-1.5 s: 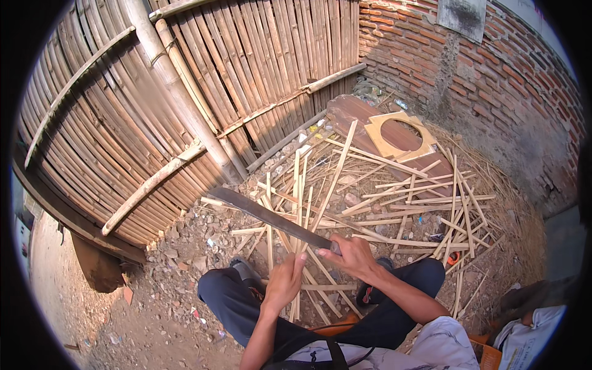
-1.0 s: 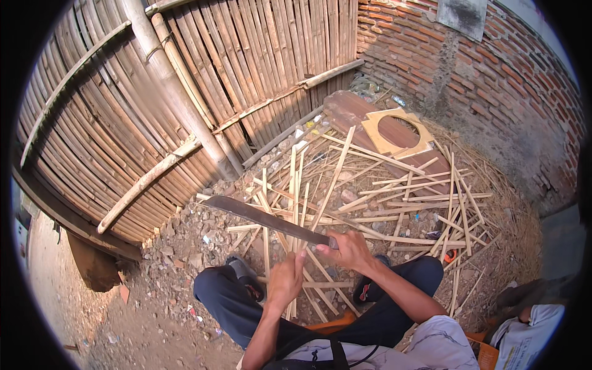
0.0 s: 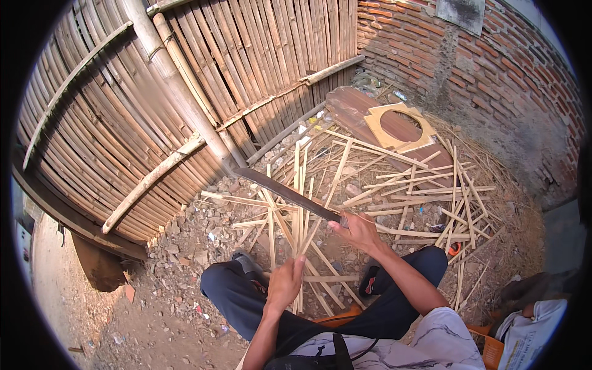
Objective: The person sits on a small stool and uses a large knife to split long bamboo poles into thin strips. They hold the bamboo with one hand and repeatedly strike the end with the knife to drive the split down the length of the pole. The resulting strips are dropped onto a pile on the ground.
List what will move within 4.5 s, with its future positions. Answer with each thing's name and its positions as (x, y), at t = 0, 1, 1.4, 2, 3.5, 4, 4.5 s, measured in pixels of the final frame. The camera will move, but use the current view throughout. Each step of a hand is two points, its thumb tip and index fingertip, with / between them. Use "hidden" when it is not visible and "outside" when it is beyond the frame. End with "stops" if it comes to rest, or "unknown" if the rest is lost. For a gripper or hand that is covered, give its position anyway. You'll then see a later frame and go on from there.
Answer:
large machete knife: (291, 195) (397, 163) (407, 139) (388, 135) (396, 158) (351, 201) (323, 215)
long split bamboo strip: (322, 213) (210, 227) (202, 89) (310, 141) (351, 202) (321, 181) (308, 187)
left hand: (301, 259)/(297, 268) (202, 248)/(186, 254) (200, 146)/(201, 147) (334, 203)/(331, 207) (374, 213)/(353, 198) (338, 138)/(327, 144) (305, 120)/(298, 164)
right hand: (330, 222)/(342, 218) (399, 180)/(408, 186) (398, 164)/(404, 174) (344, 178)/(360, 186) (355, 186)/(353, 195) (347, 230)/(349, 244) (319, 249)/(326, 255)

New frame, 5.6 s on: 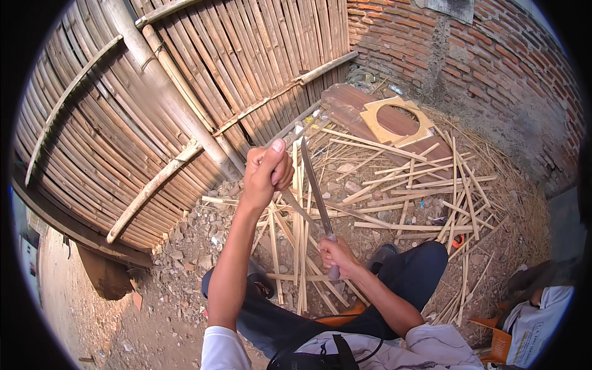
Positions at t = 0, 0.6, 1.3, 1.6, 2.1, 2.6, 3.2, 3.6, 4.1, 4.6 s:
large machete knife: (320, 205) (312, 177) (302, 206) (304, 206) (319, 236) (319, 208) (293, 203) (272, 191) (277, 196) (293, 214)
long split bamboo strip: (288, 197) (289, 196) (281, 195) (283, 195) (271, 193) (262, 195) (271, 195) (263, 198) (265, 200) (268, 204)
left hand: (274, 137)/(267, 181) (272, 133)/(275, 172) (257, 125)/(259, 165) (262, 128)/(263, 169) (239, 127)/(243, 165) (239, 139)/(255, 145) (247, 149)/(256, 151) (234, 154)/(241, 159) (238, 156)/(245, 162) (239, 163)/(246, 170)
right hand: (320, 245)/(326, 249) (316, 235)/(321, 237) (313, 248)/(318, 249) (309, 244)/(315, 245) (330, 265)/(332, 267) (318, 245)/(324, 246) (293, 252)/(298, 254) (290, 246)/(296, 252) (290, 247)/(294, 252) (300, 251)/(305, 255)

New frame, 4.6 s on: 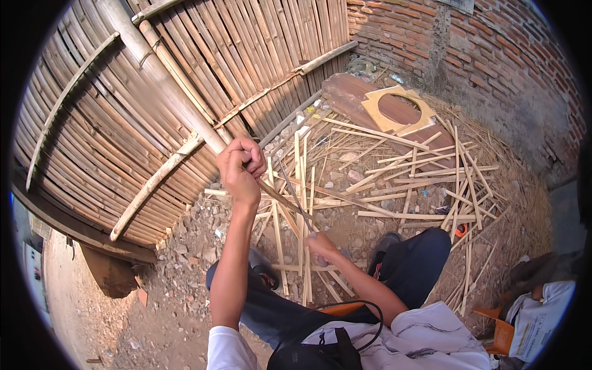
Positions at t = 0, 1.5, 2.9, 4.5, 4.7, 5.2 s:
large machete knife: (298, 203) (336, 223) (347, 208) (388, 178) (406, 160) (380, 141)
long split bamboo strip: (274, 193) (267, 197) (307, 192) (299, 228) (306, 203) (308, 207)
left hand: (244, 152)/(252, 159) (229, 162)/(234, 159) (279, 110)/(298, 105) (148, 293)/(151, 279) (152, 280)/(148, 275) (308, 224)/(294, 208)
right hand: (305, 240)/(311, 245) (335, 251)/(339, 253) (332, 245)/(337, 247) (363, 185)/(362, 185) (371, 168)/(373, 171) (341, 171)/(352, 179)

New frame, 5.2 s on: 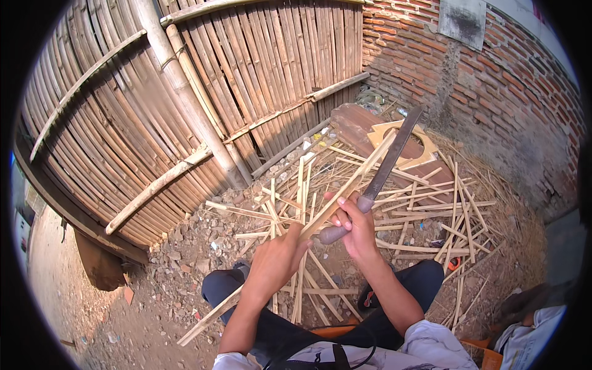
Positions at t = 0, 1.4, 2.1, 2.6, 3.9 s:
large machete knife: (382, 174) (336, 187) (296, 227) (292, 225) (404, 163)
long split bamboo strip: (310, 229) (306, 253) (310, 251) (307, 248) (208, 178)
left hand: (308, 245)/(296, 230) (290, 278)/(286, 293) (289, 276)/(284, 291) (289, 276)/(285, 291) (198, 224)/(204, 234)
right hand: (344, 198)/(353, 207) (361, 223)/(362, 219) (347, 242)/(348, 237) (342, 245)/(344, 235) (390, 195)/(392, 206)

